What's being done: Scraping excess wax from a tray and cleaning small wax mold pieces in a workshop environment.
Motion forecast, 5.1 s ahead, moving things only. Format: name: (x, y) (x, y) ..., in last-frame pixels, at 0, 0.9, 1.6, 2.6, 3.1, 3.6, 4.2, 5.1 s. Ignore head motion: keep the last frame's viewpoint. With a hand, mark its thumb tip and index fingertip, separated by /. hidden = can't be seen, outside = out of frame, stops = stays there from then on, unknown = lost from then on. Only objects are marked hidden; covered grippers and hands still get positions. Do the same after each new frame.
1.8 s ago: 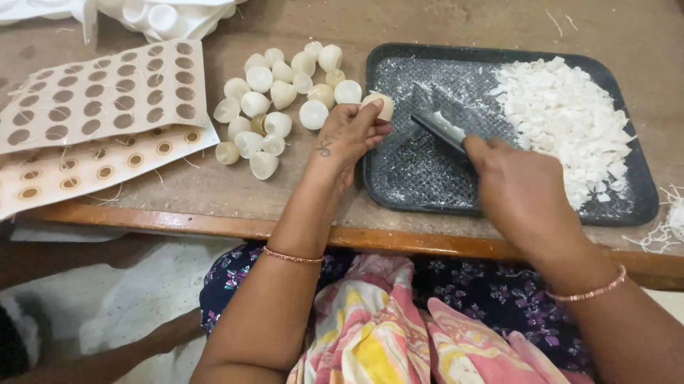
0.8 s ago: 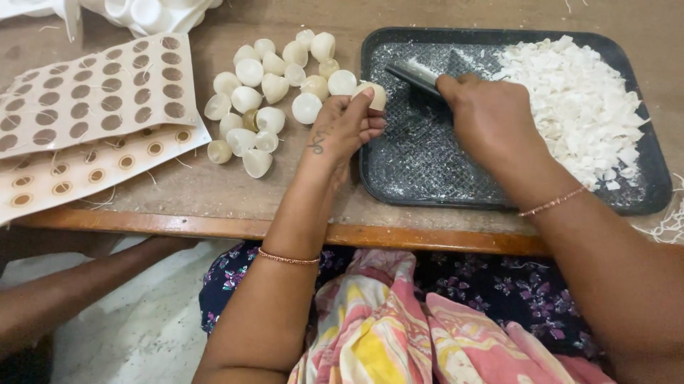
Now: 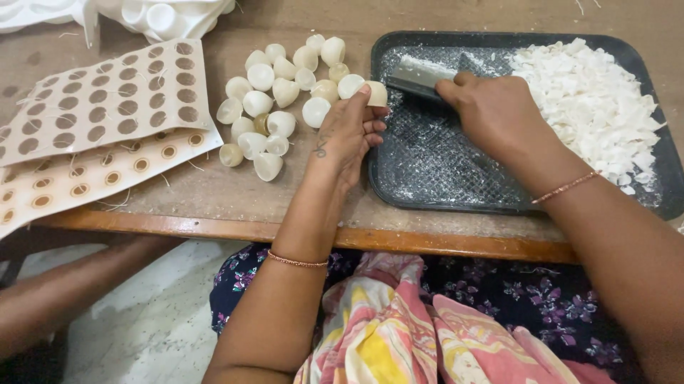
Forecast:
metal bench scraper with dark handle: (425, 81) (443, 124) (492, 185) (453, 114) (485, 53) (580, 75) (625, 82) (617, 92)
small cream dome-shaped wax piece: (374, 94) (373, 88) (379, 86) (376, 96) (376, 94) (422, 119) (479, 161) (479, 161)
left hand: (365, 87)/(381, 99) (363, 81)/(381, 96) (369, 80)/(385, 93) (368, 88)/(384, 103) (367, 86)/(383, 103) (438, 130)/(410, 103) (585, 188)/(544, 150) (551, 28)/(561, 97)
right hand: (468, 97)/(448, 88) (485, 146)/(468, 135) (552, 194)/(523, 178) (500, 121)/(483, 111) (517, 77)/(507, 47) (593, 109)/(611, 73) (647, 102)/(644, 78) (647, 103)/(642, 91)

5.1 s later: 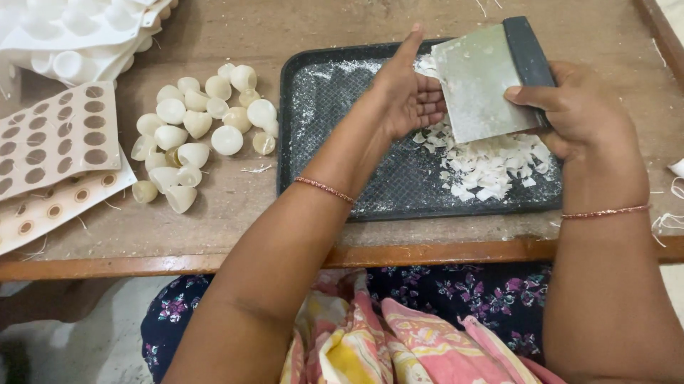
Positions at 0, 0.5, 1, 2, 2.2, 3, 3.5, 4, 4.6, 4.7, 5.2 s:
metal bench scraper with dark handle: (492, 81) (491, 102) (505, 68) (492, 92) (494, 94) (492, 87) (505, 52) (518, 65) (512, 67) stops
left hand: (418, 27)/(452, 90) (393, 20)/(427, 61) (452, 101)/(435, 68) (420, 80)/(419, 88) (421, 76)/(421, 89) (419, 68)/(429, 96) (423, 72)/(430, 66) (431, 88)/(440, 87) (437, 87)/(439, 101) stops
right hand: (515, 90)/(517, 78) (524, 107)/(522, 84) (519, 83)/(535, 41) (514, 111)/(521, 65) (518, 113)/(521, 68) (533, 90)/(527, 86) (587, 30)/(536, 12) (547, 58)/(557, 32) (536, 63)/(542, 35) (537, 68)/(545, 37) (539, 64)/(548, 39)

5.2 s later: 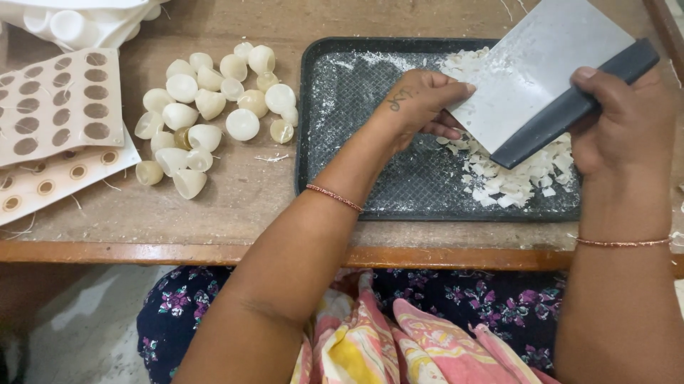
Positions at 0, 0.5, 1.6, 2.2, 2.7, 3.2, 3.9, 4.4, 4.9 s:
metal bench scraper with dark handle: (552, 75) (553, 74) (548, 82) (561, 82) (557, 78) (569, 78) (567, 76) (563, 85) (553, 85)
left hand: (472, 87)/(469, 102) (469, 87)/(469, 102) (474, 94)/(471, 109) (470, 94)/(482, 92) (472, 84)/(469, 104) (461, 95)/(474, 94) (472, 81)/(468, 106) (476, 85)/(469, 113) (469, 92)/(486, 79)
right hand: (581, 73)/(594, 48) (580, 73)/(594, 44) (582, 74)/(591, 54) (596, 81)/(631, 26) (588, 79)/(625, 20) (602, 78)/(633, 27) (599, 87)/(637, 20) (588, 87)/(642, 10) (586, 85)/(592, 66)

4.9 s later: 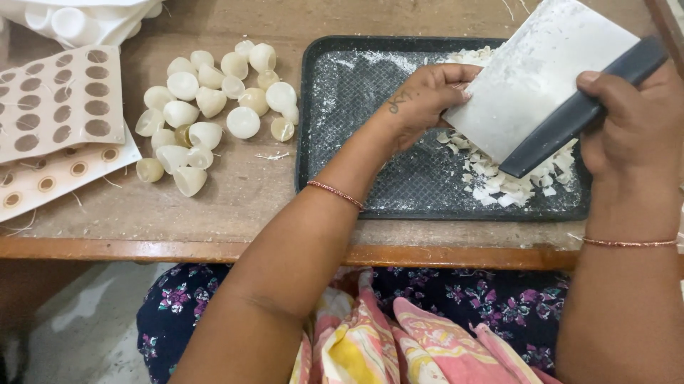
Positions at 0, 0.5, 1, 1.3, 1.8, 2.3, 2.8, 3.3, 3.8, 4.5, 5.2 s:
metal bench scraper with dark handle: (554, 83) (549, 87) (547, 95) (541, 100) (541, 102) (531, 104) (521, 112) (544, 106) stops
left hand: (470, 90)/(486, 77) (472, 81)/(475, 94) (480, 79)/(470, 105) (486, 73)/(466, 108) (476, 85)/(487, 76) (473, 71)/(475, 92) (475, 67)/(460, 101) (436, 70)/(440, 81) (484, 90)/(481, 86) (490, 103)/(483, 102) (487, 98)/(484, 101)
right hand: (586, 83)/(593, 64) (578, 85)/(581, 64) (571, 88)/(579, 69) (565, 93)/(574, 70) (567, 92)/(577, 67) (547, 100)/(562, 74) (536, 107)/(548, 83) (578, 88)/(586, 78) (582, 86)/(591, 73) (567, 91)/(579, 75) (567, 93)/(576, 80)

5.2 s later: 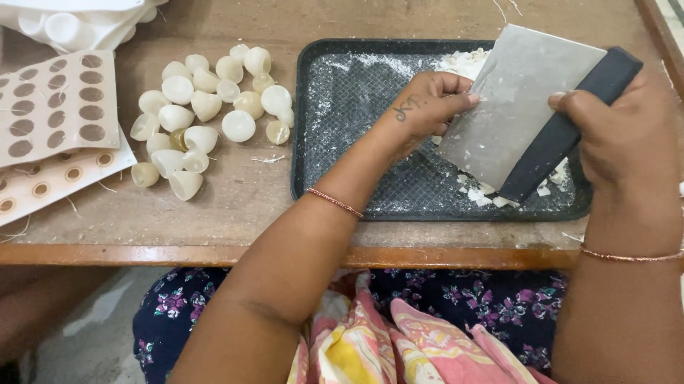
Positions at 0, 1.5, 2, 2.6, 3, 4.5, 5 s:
metal bench scraper with dark handle: (537, 113) (522, 123) (514, 121) (505, 128) (500, 132) (573, 76) (562, 79)
left hand: (481, 100)/(478, 103) (482, 86)/(463, 114) (473, 82)/(459, 109) (462, 75)/(466, 83) (457, 61)/(448, 88) (477, 104)/(467, 106) (469, 99)/(458, 103)
right hand: (559, 95)/(568, 83) (540, 103)/(549, 84) (531, 103)/(538, 84) (524, 114)/(528, 102) (516, 117)/(520, 96) (611, 70)/(617, 58) (590, 77)/(618, 37)

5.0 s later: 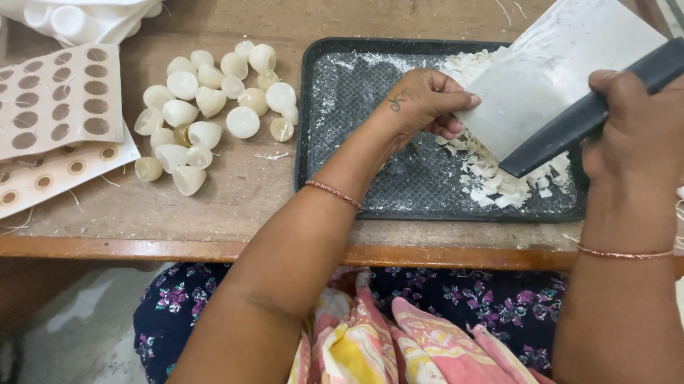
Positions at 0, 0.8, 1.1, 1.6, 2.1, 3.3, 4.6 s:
metal bench scraper with dark handle: (571, 81) (552, 95) (545, 97) (546, 84) (505, 83) (517, 89) (522, 86)
left hand: (476, 100)/(464, 103) (482, 111)/(461, 117) (477, 102)/(469, 100) (462, 62)/(471, 78) (455, 76)/(453, 56) (461, 86)/(462, 86) (467, 92)/(466, 78)
right hand: (599, 80)/(629, 40) (578, 84)/(595, 70) (575, 85)/(587, 73) (554, 90)/(564, 77) (592, 69)/(577, 56) (529, 88)/(556, 51) (538, 86)/(562, 47)

